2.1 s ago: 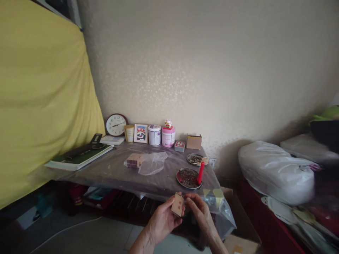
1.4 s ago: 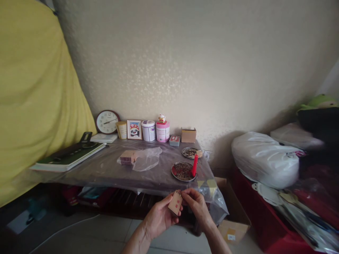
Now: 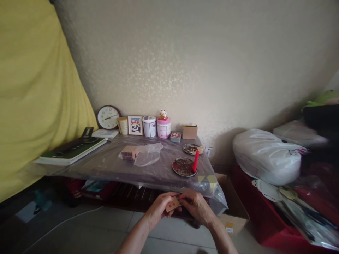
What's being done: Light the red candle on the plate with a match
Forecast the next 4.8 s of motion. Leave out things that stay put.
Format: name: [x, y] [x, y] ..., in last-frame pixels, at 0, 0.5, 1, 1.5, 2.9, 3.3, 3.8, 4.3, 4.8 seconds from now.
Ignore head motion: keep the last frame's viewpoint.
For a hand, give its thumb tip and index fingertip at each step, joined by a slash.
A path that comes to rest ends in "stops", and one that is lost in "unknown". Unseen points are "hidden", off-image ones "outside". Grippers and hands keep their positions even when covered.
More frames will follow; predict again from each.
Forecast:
small brown matchbox: [173, 205] [173, 205] [174, 209] [174, 202] [174, 201] [172, 198] stops
left hand: [174, 197]/[180, 195] [175, 197]/[181, 198] [175, 201]/[182, 199] [173, 194]/[179, 188] [175, 194]/[175, 188] [172, 192]/[173, 184] stops
right hand: [182, 199]/[178, 204] [182, 199]/[178, 203] [184, 203]/[182, 206] [183, 194]/[180, 192] [186, 187]/[186, 189] [186, 188]/[186, 187] [179, 197]/[179, 187] [176, 203]/[178, 185] [174, 210]/[177, 185]

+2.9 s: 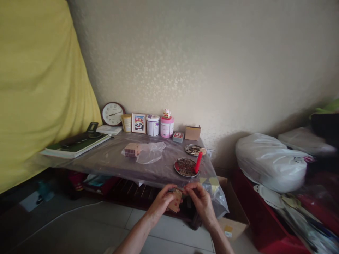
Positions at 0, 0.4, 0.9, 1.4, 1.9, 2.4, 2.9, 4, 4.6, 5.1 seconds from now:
small brown matchbox: [175, 200] [173, 198] [173, 196] [173, 196] [173, 196] [174, 195] [175, 196] [178, 190] stops
right hand: [188, 188]/[188, 190] [188, 188]/[188, 187] [180, 197]/[181, 187] [178, 203]/[180, 185] [175, 210]/[179, 185] [177, 207]/[179, 185] [178, 203]/[179, 189] [182, 196]/[182, 187] [190, 190]/[188, 183] [193, 188]/[191, 185]

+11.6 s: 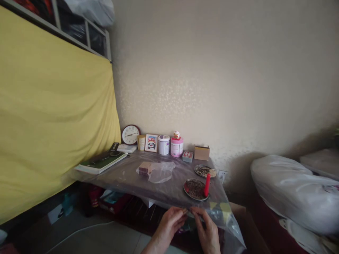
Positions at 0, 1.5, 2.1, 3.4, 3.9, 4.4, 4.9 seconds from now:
small brown matchbox: [184, 212] [176, 206] [173, 199] [173, 200] stops
wooden matchstick: hidden [205, 207] [209, 209] [210, 189] [213, 175] [215, 170] [217, 175]
left hand: [181, 211]/[183, 213] [172, 206]/[175, 205] [171, 197]/[173, 196] [169, 199]/[171, 200] stops
right hand: [196, 214]/[193, 211] [211, 211]/[209, 210] [213, 211]/[210, 212] [217, 194]/[218, 195] [219, 180]/[221, 181] [220, 176]/[221, 176] [223, 179]/[223, 181]

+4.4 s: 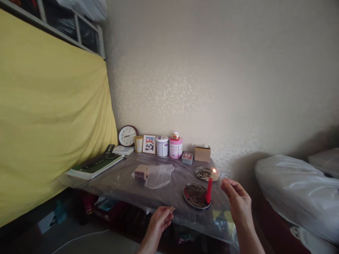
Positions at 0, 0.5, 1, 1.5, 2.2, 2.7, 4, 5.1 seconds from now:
right hand: [224, 181]/[225, 181] [227, 185]/[227, 187] [226, 185]/[225, 187] [225, 185]/[224, 187] [227, 185]/[225, 187] [225, 183]/[224, 185] [224, 182]/[222, 183] [220, 180]/[218, 182]

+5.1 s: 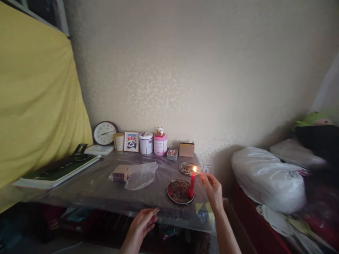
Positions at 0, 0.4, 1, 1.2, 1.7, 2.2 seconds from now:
wooden matchstick: [198, 173] [197, 173] [197, 172] [197, 172] [198, 173] [205, 172]
right hand: [203, 174]/[201, 176] [202, 174]/[200, 176] [202, 174]/[200, 176] [202, 175]/[200, 177] [203, 175]/[201, 178] [209, 174]/[208, 177]

